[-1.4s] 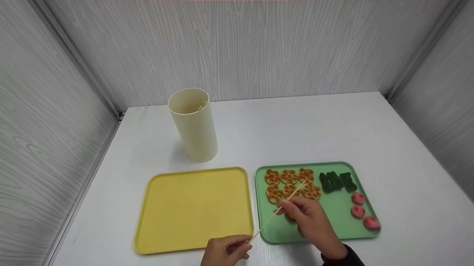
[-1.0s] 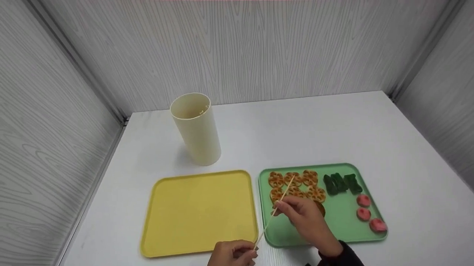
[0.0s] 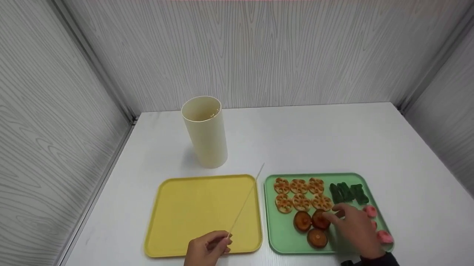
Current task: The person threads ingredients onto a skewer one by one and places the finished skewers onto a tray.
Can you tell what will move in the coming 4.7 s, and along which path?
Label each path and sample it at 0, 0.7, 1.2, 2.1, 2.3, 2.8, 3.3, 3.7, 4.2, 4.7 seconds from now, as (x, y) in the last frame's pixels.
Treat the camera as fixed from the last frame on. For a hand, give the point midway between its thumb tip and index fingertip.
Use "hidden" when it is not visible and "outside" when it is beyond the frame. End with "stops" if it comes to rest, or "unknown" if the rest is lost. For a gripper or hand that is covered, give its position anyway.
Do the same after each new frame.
thin wooden skewer: (246, 201) (247, 203) (250, 205) (261, 213) (265, 216) (279, 222) (281, 222) (279, 221) (278, 220) (284, 210)
brown mushroom cap: (321, 219) (320, 218) (326, 206) (324, 194) (323, 194) (317, 191) (314, 191) (306, 194) (303, 196) (281, 213)
left hand: (227, 233) (229, 235) (230, 236) (235, 243) (237, 244) (246, 248) (246, 248) (245, 246) (246, 245) (257, 237)
right hand: (323, 208) (316, 214) (319, 196) (325, 186) (326, 186) (322, 185) (317, 184) (309, 187) (305, 189) (285, 204)

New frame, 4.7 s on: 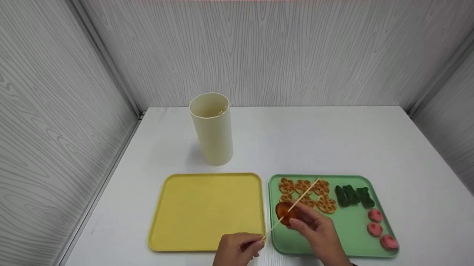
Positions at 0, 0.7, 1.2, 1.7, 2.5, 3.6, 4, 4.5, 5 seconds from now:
thin wooden skewer: (290, 210) (292, 209) (293, 207) (283, 206) (283, 212) (281, 214) (281, 217) (287, 221) (288, 224)
brown mushroom cap: (286, 213) (279, 222) (275, 224) (266, 224) (264, 229) (259, 233) (259, 235) (262, 239) (264, 241)
brown mushroom cap: (324, 241) (324, 241) (324, 241) (324, 241) (323, 241) (332, 218) (328, 212) (333, 203) (332, 200)
left hand: (261, 235) (265, 232) (265, 232) (255, 231) (251, 235) (247, 239) (247, 241) (248, 244) (251, 246)
right hand: (290, 204) (281, 214) (285, 213) (329, 196) (313, 230) (325, 207) (327, 200) (332, 191) (332, 192)

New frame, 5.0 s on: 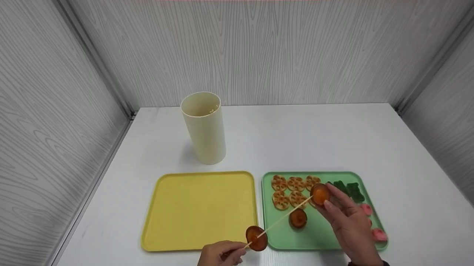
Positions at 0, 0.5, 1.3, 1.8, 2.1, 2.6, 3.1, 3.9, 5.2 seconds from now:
thin wooden skewer: (280, 220) (279, 222) (278, 224) (279, 222) (280, 222) (281, 223) (289, 215) (289, 215) (281, 211)
brown mushroom cap: (256, 238) (257, 238) (257, 239) (260, 238) (260, 238) (259, 238) (270, 232) (268, 228) (262, 225)
brown mushroom cap: (320, 194) (314, 195) (311, 199) (312, 195) (314, 197) (311, 201) (289, 213) (285, 215) (278, 212)
left hand: (243, 243) (244, 243) (244, 243) (248, 243) (248, 243) (247, 242) (257, 237) (255, 234) (246, 236)
right hand: (323, 187) (317, 188) (312, 190) (312, 189) (312, 192) (309, 195) (288, 204) (282, 207) (297, 194)

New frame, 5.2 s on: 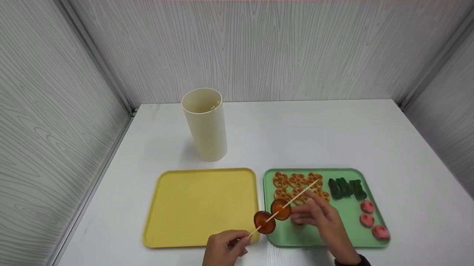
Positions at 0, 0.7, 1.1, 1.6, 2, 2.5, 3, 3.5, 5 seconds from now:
thin wooden skewer: (283, 208) (267, 210) (269, 210) (270, 212) (270, 213) (270, 213) (271, 216) (277, 221) (278, 221)
brown mushroom cap: (264, 222) (249, 225) (250, 226) (252, 227) (252, 228) (252, 228) (253, 230) (255, 234) (260, 235)
brown mushroom cap: (281, 209) (265, 211) (266, 213) (267, 214) (267, 215) (267, 215) (269, 217) (273, 222) (277, 222)
brown mushroom cap: (298, 222) (300, 215) (301, 220) (300, 223) (300, 224) (299, 226) (314, 200) (314, 193) (311, 195)
left hand: (248, 233) (234, 236) (235, 237) (235, 238) (235, 239) (235, 239) (236, 241) (238, 245) (244, 246)
right hand: (299, 191) (295, 206) (294, 211) (294, 215) (297, 216) (295, 217) (311, 193) (311, 187) (308, 188)

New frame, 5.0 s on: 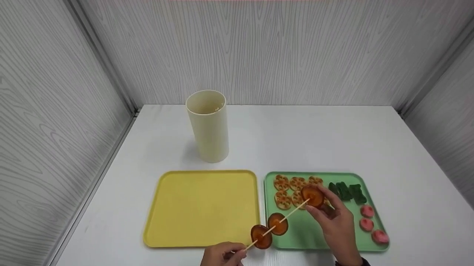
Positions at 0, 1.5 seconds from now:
thin wooden skewer: (278, 223) (285, 214)
brown mushroom cap: (312, 197) (298, 202)
left hand: (244, 247) (252, 241)
right hand: (309, 191) (300, 197)

